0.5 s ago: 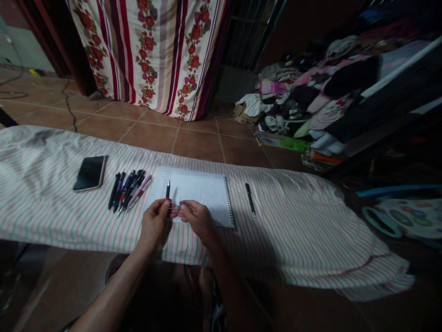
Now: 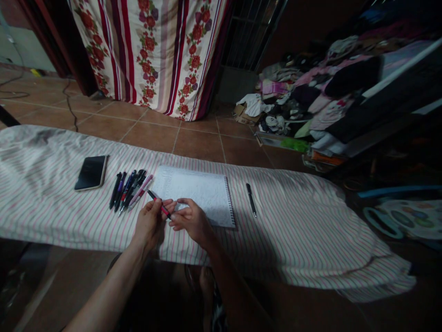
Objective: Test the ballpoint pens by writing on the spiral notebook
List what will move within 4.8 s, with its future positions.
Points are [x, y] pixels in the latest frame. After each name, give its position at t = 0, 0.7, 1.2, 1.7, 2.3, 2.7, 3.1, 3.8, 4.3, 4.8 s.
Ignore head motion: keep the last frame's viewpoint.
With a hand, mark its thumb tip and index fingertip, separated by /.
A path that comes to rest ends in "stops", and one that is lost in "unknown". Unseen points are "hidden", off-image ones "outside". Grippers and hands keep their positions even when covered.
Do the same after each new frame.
red and black ballpoint pen: [163, 208] [164, 205] [164, 204] [165, 205] [165, 203] [166, 203] [167, 198] [176, 201] [196, 191] [205, 198]
left hand: [163, 202]/[163, 202] [162, 200]/[171, 197] [162, 197]/[169, 200] [163, 199]/[169, 200] [163, 199]/[167, 200] [164, 197]/[165, 198] [172, 199]/[168, 197] [180, 200]/[181, 194] [182, 207]/[185, 202] [180, 240]/[190, 229]
right hand: [171, 214]/[177, 203] [168, 216]/[166, 209] [170, 213]/[165, 206] [169, 213]/[164, 204] [171, 211]/[165, 204] [174, 208]/[167, 204] [183, 200]/[178, 202] unknown

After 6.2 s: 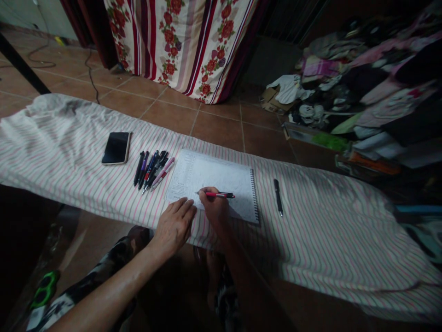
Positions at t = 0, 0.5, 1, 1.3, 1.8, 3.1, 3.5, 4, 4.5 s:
red and black ballpoint pen: [215, 195] [216, 194] [216, 193] [216, 192] [224, 192] [223, 180] [224, 177] [222, 177] [239, 177]
left hand: [191, 219]/[199, 210] [191, 218]/[197, 209] [191, 219]/[197, 209] [191, 219]/[197, 209] [188, 223]/[193, 214] [198, 206]/[203, 195] stops
right hand: [201, 192]/[200, 194] [202, 190]/[202, 192] [202, 191]/[202, 195] [201, 191]/[201, 195] [208, 189]/[207, 194] [210, 177]/[210, 177] [211, 175]/[209, 178] [209, 176]/[207, 180] [226, 174]/[221, 179]

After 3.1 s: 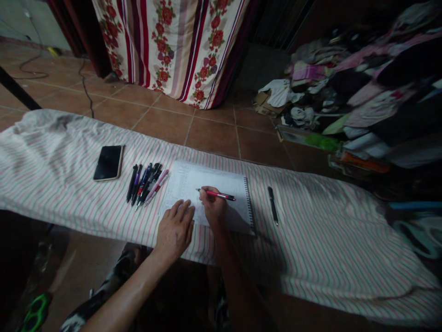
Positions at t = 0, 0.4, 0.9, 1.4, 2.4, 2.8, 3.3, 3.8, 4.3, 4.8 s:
red and black ballpoint pen: [215, 194] [217, 190] [215, 190] [230, 191] [290, 204] [279, 205] stops
right hand: [203, 190]/[203, 189] [204, 187]/[203, 190] [203, 189]/[201, 192] [218, 186]/[214, 191] [291, 212]/[287, 210] [281, 212]/[281, 209] [281, 213]/[280, 210] [282, 211]/[280, 206] [220, 201]/[217, 195] [207, 203]/[203, 200]

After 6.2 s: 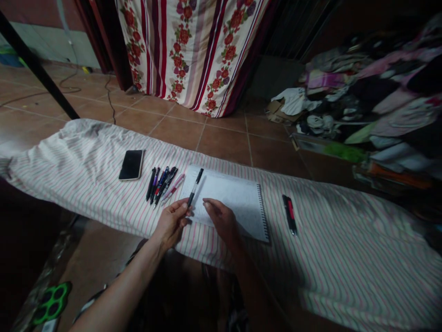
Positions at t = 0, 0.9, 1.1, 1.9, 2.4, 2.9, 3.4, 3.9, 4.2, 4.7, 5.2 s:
grey and black ballpoint pen: [195, 187] [205, 206] [206, 207] [209, 211] stops
left hand: [191, 205]/[191, 202] [208, 214]/[209, 211] [209, 217]/[214, 206] [207, 218]/[213, 207] [206, 219]/[212, 209] [207, 216]/[209, 207] [208, 218]/[210, 210] stops
right hand: [206, 205]/[203, 202] [219, 208]/[215, 206] [220, 211]/[220, 206] [223, 205]/[220, 207] [225, 206]/[222, 207] [225, 203]/[218, 202] [223, 206]/[220, 203] [224, 206]/[223, 209] [225, 205]/[222, 205] stops

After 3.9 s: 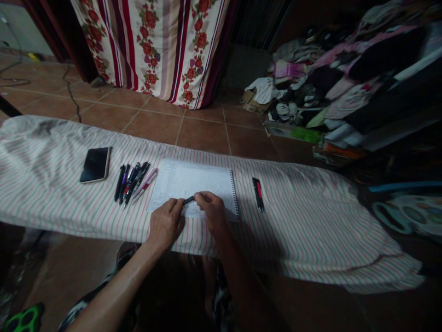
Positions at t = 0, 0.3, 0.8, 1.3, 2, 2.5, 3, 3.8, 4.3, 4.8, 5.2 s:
small silver pen tip: hidden hidden hidden hidden hidden hidden hidden [198, 194] [200, 193] [208, 195] [212, 195]
right hand: [195, 194]/[195, 198] [195, 193]/[194, 194] [196, 193]/[194, 193] [196, 194]/[194, 191] [196, 192]/[194, 195] [196, 193]/[193, 193] [197, 197]/[194, 194] [201, 189]/[199, 191] [203, 189]/[200, 189] [209, 191]/[207, 191] [202, 191]/[200, 194]

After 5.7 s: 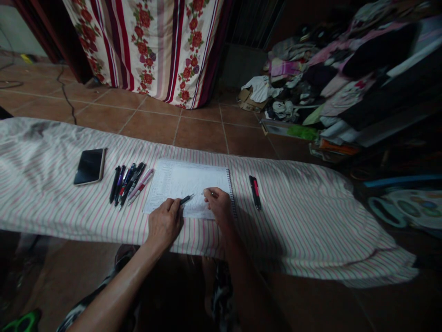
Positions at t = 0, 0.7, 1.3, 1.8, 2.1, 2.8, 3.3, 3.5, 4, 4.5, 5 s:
black rubber pen grip: hidden hidden hidden hidden hidden hidden hidden hidden [186, 199] [192, 194] [216, 185]
right hand: [205, 190]/[204, 193] [211, 191]/[209, 186] [215, 193]/[212, 191] [224, 193]/[217, 189] [222, 193]/[219, 190] [193, 196]/[191, 201] [191, 195]/[189, 200] [187, 197]/[187, 201] [188, 197]/[188, 195] [197, 191]/[197, 187] [218, 187]/[219, 183]

